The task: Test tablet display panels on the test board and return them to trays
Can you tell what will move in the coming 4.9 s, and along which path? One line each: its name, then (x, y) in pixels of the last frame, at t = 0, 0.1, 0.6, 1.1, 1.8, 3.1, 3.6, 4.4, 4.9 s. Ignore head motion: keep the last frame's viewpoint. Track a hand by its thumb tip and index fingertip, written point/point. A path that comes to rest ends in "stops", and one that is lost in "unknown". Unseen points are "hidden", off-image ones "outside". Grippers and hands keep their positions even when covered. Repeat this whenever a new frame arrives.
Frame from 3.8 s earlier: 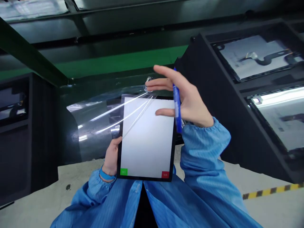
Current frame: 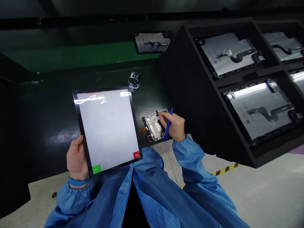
tablet display panel: (109, 131) (110, 131) (121, 167) (111, 141) (110, 137) (67, 154) outside outside outside
tablet display panel: (99, 102) (99, 102) (99, 102) (99, 102) (99, 102) (99, 102) (99, 102) (99, 102) (113, 126)
blue pen: (168, 125) (168, 131) (167, 129) (163, 119) (140, 138) (135, 87) (138, 91) (146, 110) (156, 130)
orange flex cable: (143, 130) (143, 130) (144, 127) (145, 123) (128, 131) hidden (128, 137) (128, 137) (142, 121)
left hand: (89, 135)/(98, 134) (86, 136)/(99, 135) (100, 145)/(117, 142) (92, 132)/(106, 125) (124, 134)/(122, 136) outside/(3, 153) outside (45, 158)/(44, 131) (129, 151)/(122, 128)
right hand: (160, 116)/(157, 116) (154, 120)/(151, 116) (146, 135)/(147, 111) (142, 117)/(146, 108) (125, 133)/(134, 132) (132, 82)/(129, 70) (133, 85)/(129, 76) (133, 104)/(130, 99) (144, 126)/(143, 121)

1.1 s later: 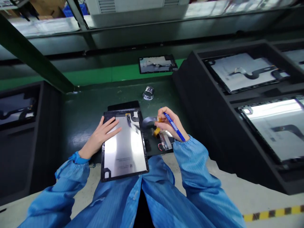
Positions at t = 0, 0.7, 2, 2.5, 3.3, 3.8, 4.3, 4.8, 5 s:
tablet display panel: (124, 144) (124, 140) (89, 149) outside (20, 81) stops
tablet display panel: (123, 106) (123, 106) (123, 106) (123, 106) (123, 106) (128, 131) (112, 128) (131, 123) (131, 123)
blue pen: (174, 127) (152, 142) (150, 99) (152, 102) (159, 119) (168, 138) (172, 134) (165, 139) (180, 150)
orange flex cable: (157, 130) (141, 136) hidden (140, 142) (140, 142) (154, 128) (156, 127) (146, 128) (149, 128)
left hand: (110, 133)/(122, 128) (138, 137)/(135, 139) (51, 142)/(52, 139) outside (78, 146)/(79, 127) (139, 157)/(135, 133) (113, 150)/(113, 143) (136, 155)/(145, 162) (123, 135)/(129, 138)
right hand: (155, 123)/(158, 116) (139, 136)/(146, 136) (147, 94)/(146, 85) (148, 97)/(145, 89) (147, 112)/(145, 108) (156, 134)/(155, 129) (156, 131)/(157, 124) (154, 129)/(155, 113) (172, 134)/(165, 123)

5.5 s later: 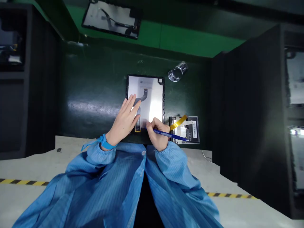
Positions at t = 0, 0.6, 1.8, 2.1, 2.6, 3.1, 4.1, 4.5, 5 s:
blue pen: (169, 135) (195, 157) (190, 108) (193, 107) (194, 108) (190, 109) (188, 112) (188, 113) (183, 117)
orange flex cable: (179, 122) (179, 122) (171, 118) (172, 118) (172, 118) (171, 119) (173, 120) (173, 121) (171, 125)
left hand: (138, 115)/(143, 102) (137, 115)/(140, 103) (154, 84)/(146, 95) (154, 85)/(146, 94) (160, 81)/(149, 108) (153, 90)/(151, 99) (161, 107)/(159, 111) (160, 109)/(158, 113) (163, 112)/(159, 118)
right hand: (148, 121)/(155, 132) (175, 139)/(173, 137) (168, 105)/(166, 106) (171, 103)/(169, 105) (171, 102)/(169, 105) (167, 106)/(165, 108) (164, 112)/(164, 114) (163, 112)/(164, 114) (160, 116)/(160, 118)

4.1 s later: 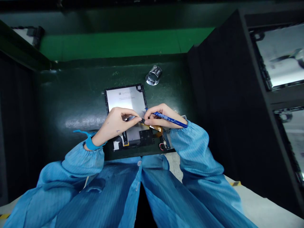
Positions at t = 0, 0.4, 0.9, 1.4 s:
blue pen: (167, 118) (168, 119) (165, 123) (136, 160)
left hand: (140, 118)/(140, 122) (141, 119)/(141, 123) (144, 123)/(142, 129) (116, 131)/(120, 115)
right hand: (142, 124)/(146, 124) (142, 124)/(146, 123) (142, 128)/(144, 128) (125, 168)/(119, 152)

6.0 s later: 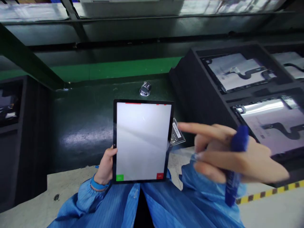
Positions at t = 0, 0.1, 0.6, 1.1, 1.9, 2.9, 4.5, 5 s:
tablet display panel: hidden (144, 136) (142, 136) (143, 136) (147, 134) (145, 134) (138, 133) (133, 131)
blue pen: hidden (206, 146) (154, 107) (167, 96) (169, 98) (168, 98) hidden (142, 141)
clear protective film: hidden (148, 136) (105, 123) (98, 114) (104, 101) (103, 104) (138, 130) (133, 131)

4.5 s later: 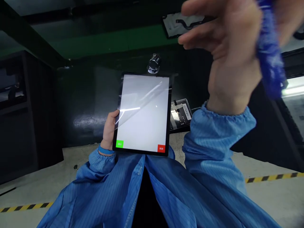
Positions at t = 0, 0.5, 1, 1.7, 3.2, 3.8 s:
tablet display panel: (143, 114) (139, 112) (133, 108) (134, 109) (127, 122) (129, 120)
blue pen: hidden (148, 122) (187, 117) (185, 116) (179, 103) (164, 112)
orange flex cable: hidden hidden hidden hidden (161, 104) (152, 110)
clear protective film: (143, 111) (139, 112) (133, 108) (134, 109) hidden hidden
left hand: (119, 110)/(123, 112) (116, 111)/(123, 109) (111, 111)/(117, 112) (112, 112)/(120, 112) (106, 112)/(122, 104) (144, 112)/(142, 116)

